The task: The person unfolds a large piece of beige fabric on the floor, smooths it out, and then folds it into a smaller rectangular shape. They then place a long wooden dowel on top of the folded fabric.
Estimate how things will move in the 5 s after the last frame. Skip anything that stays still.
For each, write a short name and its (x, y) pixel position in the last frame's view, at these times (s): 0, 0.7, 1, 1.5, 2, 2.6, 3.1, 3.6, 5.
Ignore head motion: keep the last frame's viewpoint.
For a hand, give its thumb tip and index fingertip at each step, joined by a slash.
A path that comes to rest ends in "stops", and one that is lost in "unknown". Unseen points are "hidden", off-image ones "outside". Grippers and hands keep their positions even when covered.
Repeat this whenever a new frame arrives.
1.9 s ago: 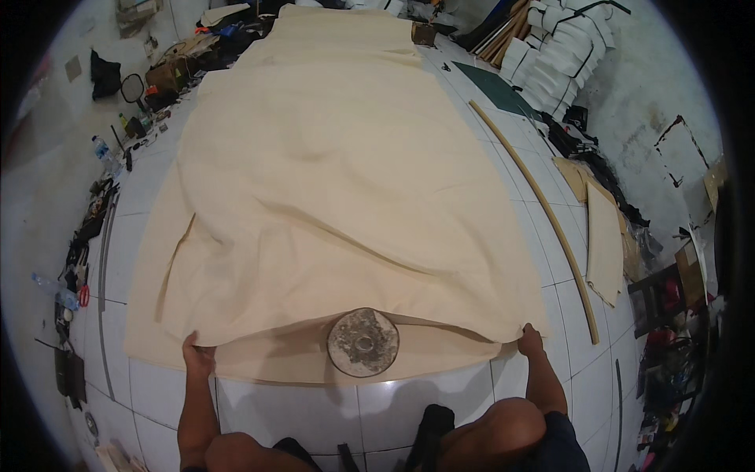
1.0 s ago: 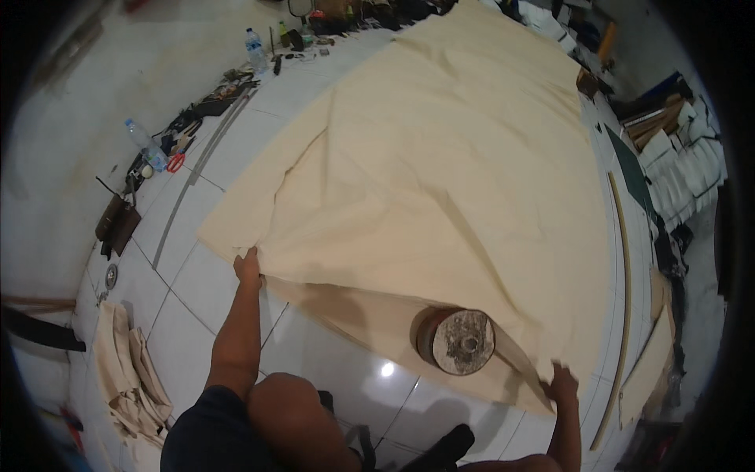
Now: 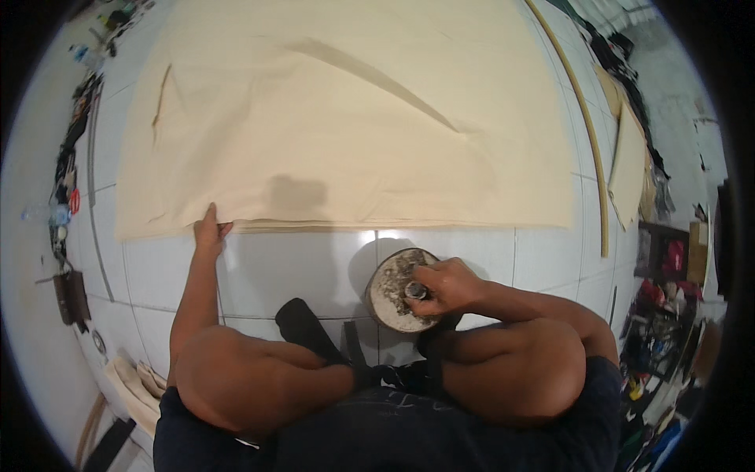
large beige fabric sheet: (342, 88) (409, 68) (416, 74) (432, 85) (440, 84) (426, 87) (413, 93) (421, 91) (427, 82)
left hand: (212, 204)/(217, 208) (219, 208)/(222, 220) (211, 209)/(215, 218) (163, 154)/(171, 150) (162, 132)/(169, 130) (205, 202)/(210, 206) (209, 220)/(212, 227) stops
right hand: (414, 304)/(426, 285) (521, 200)/(525, 204) (548, 216)/(558, 226) (541, 209)/(534, 228) (562, 179)/(557, 184) (562, 201)/(554, 209) (546, 211)/(542, 221) (550, 211)/(548, 221) (546, 211)/(555, 208)

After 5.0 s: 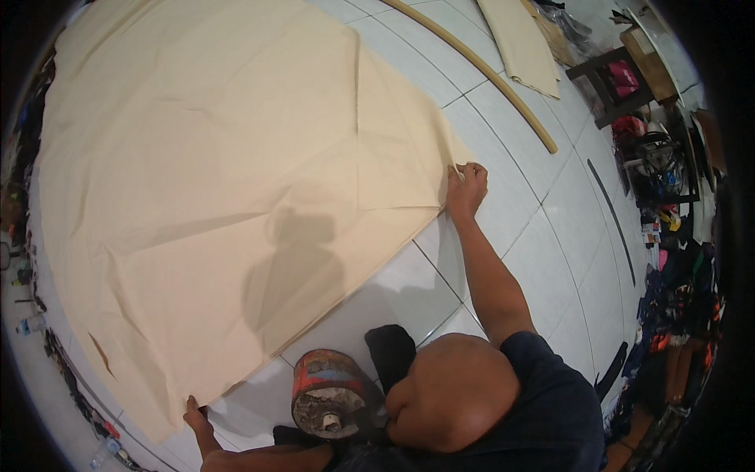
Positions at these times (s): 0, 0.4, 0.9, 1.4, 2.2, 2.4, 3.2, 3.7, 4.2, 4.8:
large beige fabric sheet: (218, 171) (220, 172) (216, 179) (231, 164) (258, 147) (261, 133) (257, 138) (251, 137) (253, 133) (254, 130)
left hand: (189, 395)/(194, 396) (190, 395)/(194, 395) (188, 395)/(194, 397) (213, 404)/(204, 415) (418, 231)/(417, 195) (413, 232)/(416, 196) (375, 212)/(374, 190) (376, 221)/(378, 196) (376, 230)/(383, 204) (378, 230)/(386, 204)
right hand: (451, 172)/(459, 161) (408, 200)/(401, 170) (405, 200)/(399, 181) (458, 168)/(453, 170) (434, 184)/(457, 176) (434, 182)/(455, 175) (431, 195)/(452, 190) (419, 196)/(443, 176) (391, 186)/(404, 165) (412, 208)/(431, 188)

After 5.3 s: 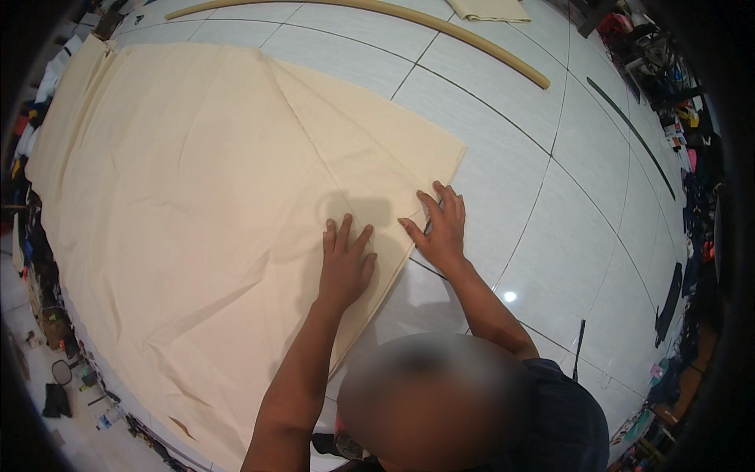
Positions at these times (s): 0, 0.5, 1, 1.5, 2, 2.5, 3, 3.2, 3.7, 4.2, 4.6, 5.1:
large beige fabric sheet: (212, 212) (206, 212) (212, 215) (210, 236) (213, 349) (193, 370) (153, 398) (158, 382) (160, 360) (156, 387) (159, 371) (201, 354)
right hand: (407, 222)/(423, 194) (415, 214)/(423, 194) (421, 188)/(433, 185) (450, 151)/(457, 158) (420, 175)/(446, 141) (373, 301)/(349, 278) (364, 302)/(354, 271) (363, 302)/(352, 272) (372, 299)/(357, 266) (365, 307)/(353, 275) (372, 296)/(355, 264) (398, 251)/(428, 248)

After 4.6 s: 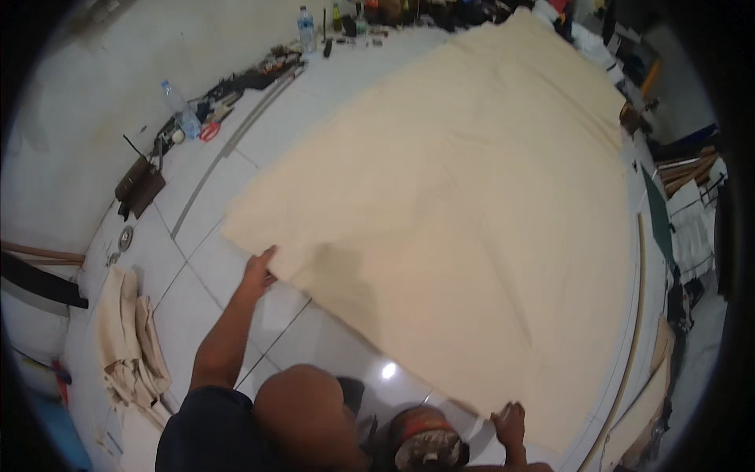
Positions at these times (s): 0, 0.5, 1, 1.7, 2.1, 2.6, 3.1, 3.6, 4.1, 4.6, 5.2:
large beige fabric sheet: (454, 206) (479, 280) (526, 290) (543, 277) (577, 283) (526, 276) (527, 277) (525, 286) (509, 291) (458, 283) (444, 218)
left hand: (273, 243)/(277, 245) (286, 246)/(294, 246) (316, 238)/(319, 239) (311, 194)/(314, 196) (252, 118)/(262, 119) (292, 255)/(295, 257) (287, 244)/(281, 250) (284, 253)/(285, 256) (275, 258)/(277, 259) (287, 259)/(290, 260) (266, 199)/(266, 195)
right hand: (492, 418)/(512, 404) (521, 430)/(513, 444) (522, 426)/(501, 438) (568, 409)/(564, 411) (664, 405)/(665, 395) (547, 429)/(537, 433) (545, 432)/(537, 438) (543, 443)/(534, 445) (550, 428)/(563, 428) (491, 419)/(507, 399) (491, 427)/(512, 402)

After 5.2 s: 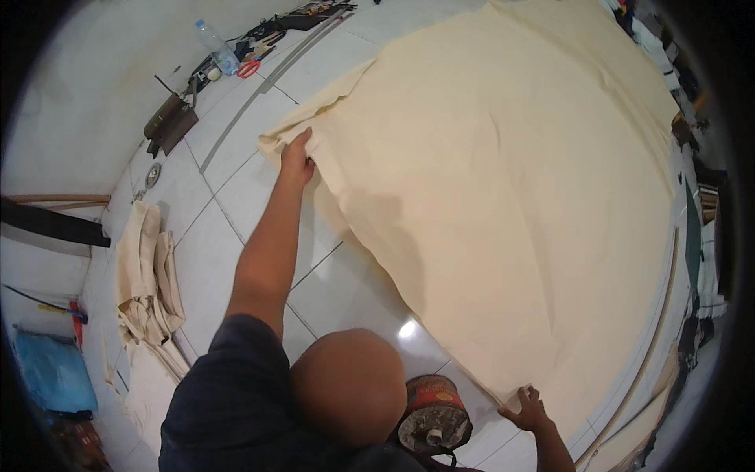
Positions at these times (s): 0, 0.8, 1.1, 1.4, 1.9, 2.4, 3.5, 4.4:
large beige fabric sheet: (501, 177) (465, 165) (463, 168) (487, 201) (535, 233) (578, 259) (556, 123) (556, 123)
red cement-filled can weight: (433, 414) (433, 414) (433, 414) (433, 414) (433, 414) (433, 414) (433, 414) (506, 370)
left hand: (310, 129)/(311, 126) (288, 157)/(285, 167) (288, 158)/(281, 166) (294, 151)/(274, 151) (454, 244)/(464, 212) (437, 232)/(458, 199) (444, 242)/(459, 209) (405, 264)/(408, 224)
right hand: (500, 412)/(526, 390) (507, 413)/(529, 396) (506, 413)/(529, 398) (507, 419)/(530, 401) (505, 406)/(520, 390) (524, 355)/(545, 334) (517, 403)/(535, 391) (507, 388)/(527, 389)

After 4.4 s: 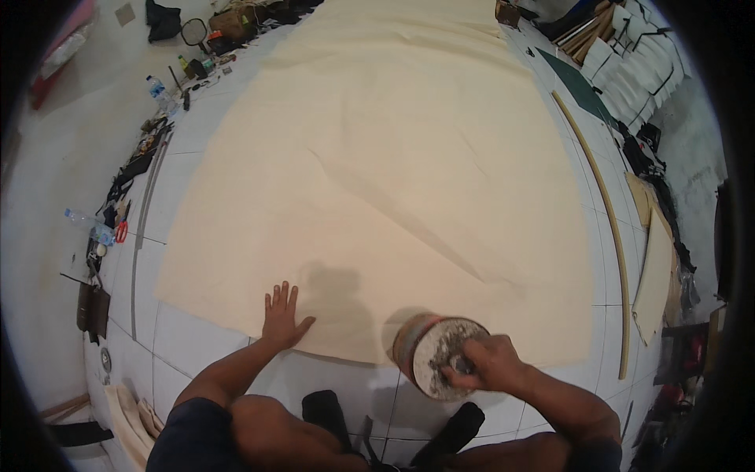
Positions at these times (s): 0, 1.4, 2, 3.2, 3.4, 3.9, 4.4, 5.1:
red cement-filled can weight: (440, 354) (426, 317) stops
left hand: (312, 319)/(293, 288) (223, 428)/(194, 409) (604, 271)/(582, 268) (619, 100)/(623, 112) (587, 14)/(583, 21) (591, 27)/(589, 34) (613, 22)/(614, 25) (564, 44)/(559, 48)
right hand: (448, 371)/(471, 359) outside (705, 304)/(701, 310) (634, 55)/(632, 55) (619, 49)/(615, 49) (577, 12)/(573, 13) (597, 8)/(597, 12) (502, 41)/(503, 49)

